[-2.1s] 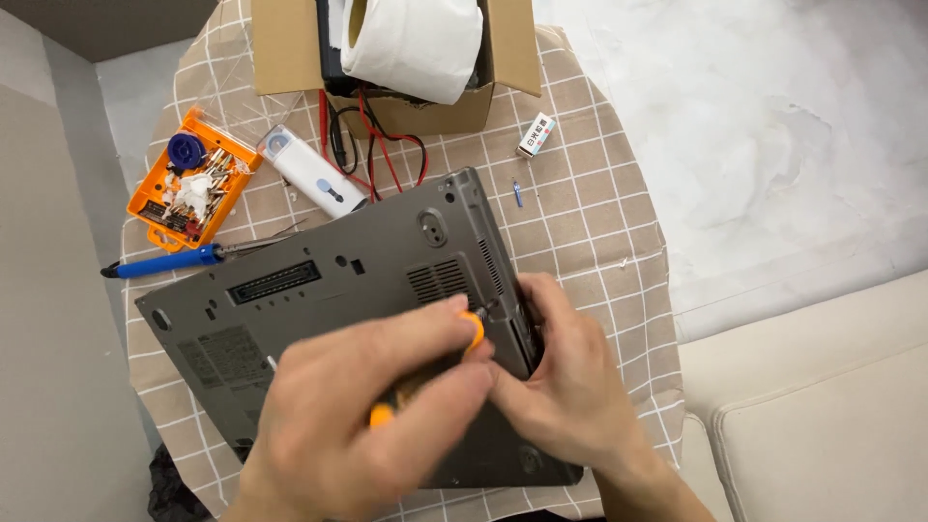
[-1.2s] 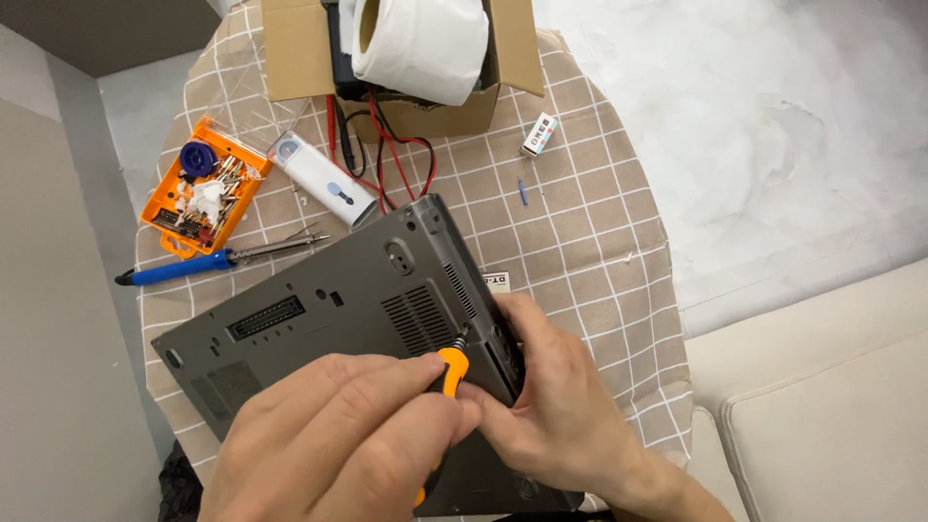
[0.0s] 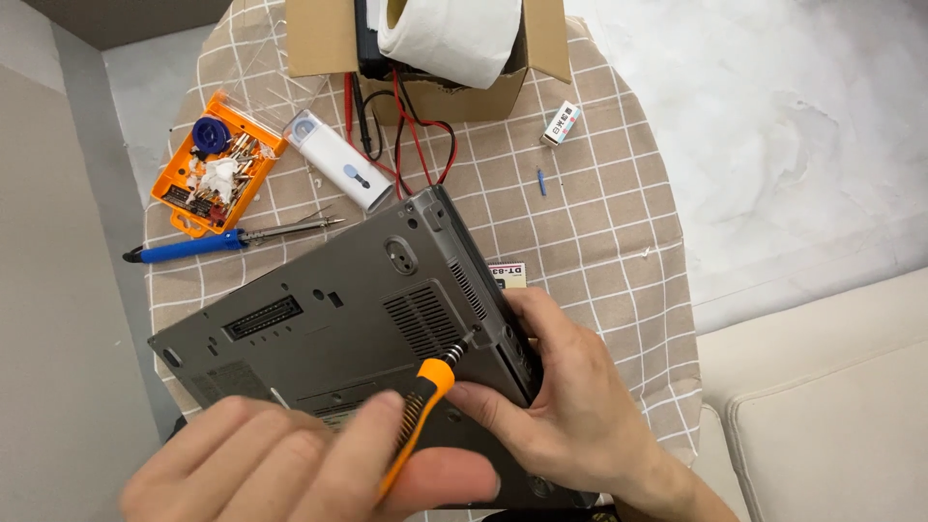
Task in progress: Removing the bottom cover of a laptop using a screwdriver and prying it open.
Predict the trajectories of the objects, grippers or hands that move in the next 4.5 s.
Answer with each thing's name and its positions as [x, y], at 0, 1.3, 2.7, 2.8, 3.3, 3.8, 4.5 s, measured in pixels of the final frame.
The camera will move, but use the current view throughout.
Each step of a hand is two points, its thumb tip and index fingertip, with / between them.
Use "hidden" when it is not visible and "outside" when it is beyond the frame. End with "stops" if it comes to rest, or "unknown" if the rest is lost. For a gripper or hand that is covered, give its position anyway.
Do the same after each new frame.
gray laptop: [377, 362] [388, 362] [406, 341] [404, 341] [412, 346] [400, 374] hidden
orange and black screwdriver: [410, 423] [397, 415] hidden hidden hidden hidden outside
left hand: [493, 472]/[381, 406] [455, 466]/[342, 422] [404, 329]/[442, 330] [411, 329]/[437, 354] [409, 327]/[456, 338] [479, 319]/[420, 372] outside
right hand: [450, 385]/[471, 318] [461, 385]/[482, 303] [479, 340]/[503, 289] [475, 340]/[500, 289] [484, 345]/[520, 300] [472, 383]/[497, 306] unknown

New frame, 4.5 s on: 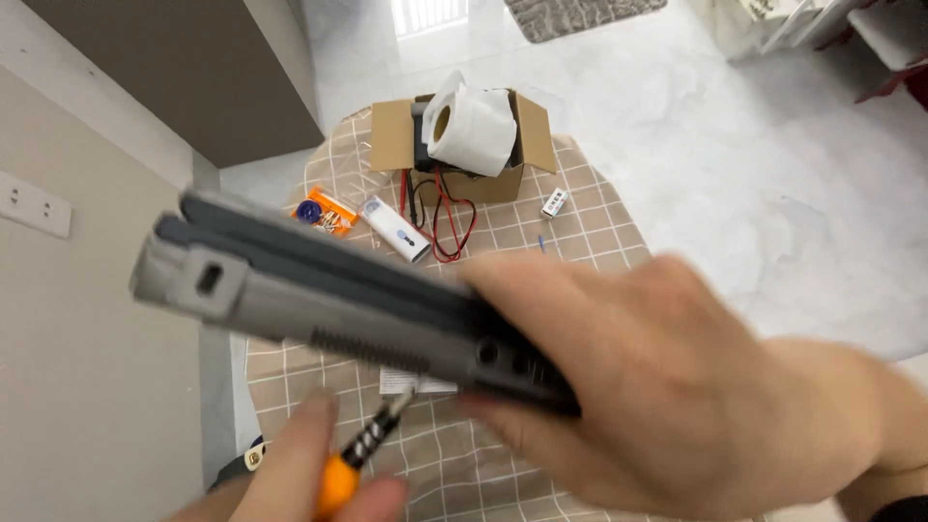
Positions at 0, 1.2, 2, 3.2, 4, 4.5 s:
gray laptop: [464, 341] [616, 253] [624, 262] [604, 222] [599, 244] [613, 261]
orange and black screwdriver: [341, 481] [547, 212] [541, 209] [399, 231] [360, 226] [379, 225]
left hand: [393, 428]/[371, 375] [593, 225]/[555, 186] [536, 256]/[516, 207] [458, 207]/[425, 158] [390, 217]/[409, 194] [405, 230]/[439, 177]
right hand: [469, 389]/[453, 279] [590, 264]/[580, 171] [596, 201]/[540, 209] [595, 264]/[558, 201] [749, 308]/[769, 257] [739, 327]/[786, 274]

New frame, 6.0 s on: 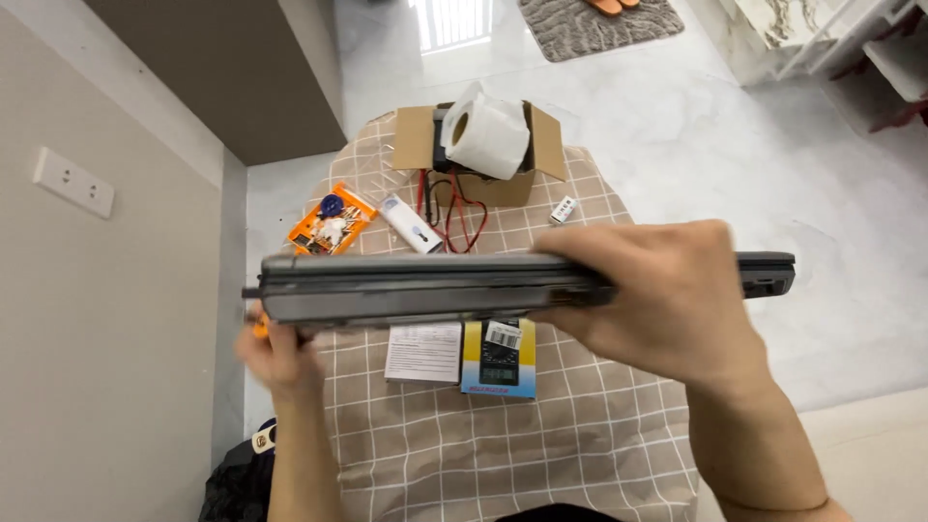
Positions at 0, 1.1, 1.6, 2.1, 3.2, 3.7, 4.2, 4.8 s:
gray laptop: [522, 290] [464, 311] [469, 317] [477, 326] [474, 339] [470, 334] [520, 292] [524, 285]
orange and black screwdriver: [262, 326] [355, 349] [347, 346] [340, 349] [605, 380] [495, 355] [372, 327] [319, 367]
left hand: [285, 328]/[273, 312] [382, 329]/[364, 312] [376, 326]/[352, 315] [372, 325]/[355, 322] [601, 326]/[606, 332] [591, 312]/[592, 316] [426, 277]/[399, 284] [357, 314]/[353, 368]
right hand: [529, 298]/[540, 262] [518, 298]/[513, 290] [548, 296]/[550, 310] [690, 302]/[663, 271] [673, 331]/[590, 306] [674, 318]/[604, 308] [604, 293]/[650, 230] [788, 253]/[708, 202]

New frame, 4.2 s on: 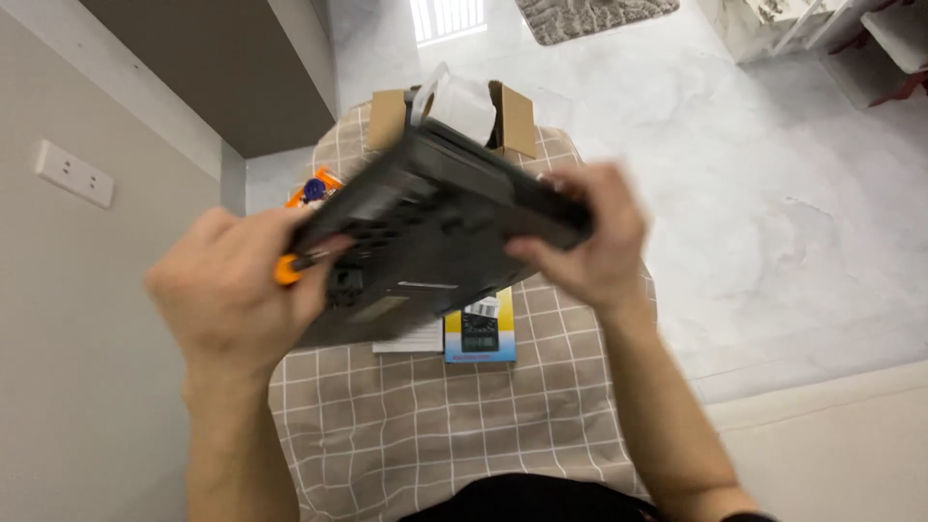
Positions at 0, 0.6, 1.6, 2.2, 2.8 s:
gray laptop: [428, 239] [431, 233] [423, 237] [391, 245] [374, 227]
orange and black screwdriver: [287, 268] [245, 306] [288, 266] [238, 284] [217, 282]
left hand: [337, 224]/[315, 231] [279, 259]/[281, 310] [310, 237]/[324, 268] [269, 255]/[264, 298] [254, 251]/[255, 285]
right hand: [510, 241]/[553, 183] [661, 196]/[609, 156] [578, 197]/[533, 172] [564, 146]/[540, 120] [538, 190]/[477, 169]

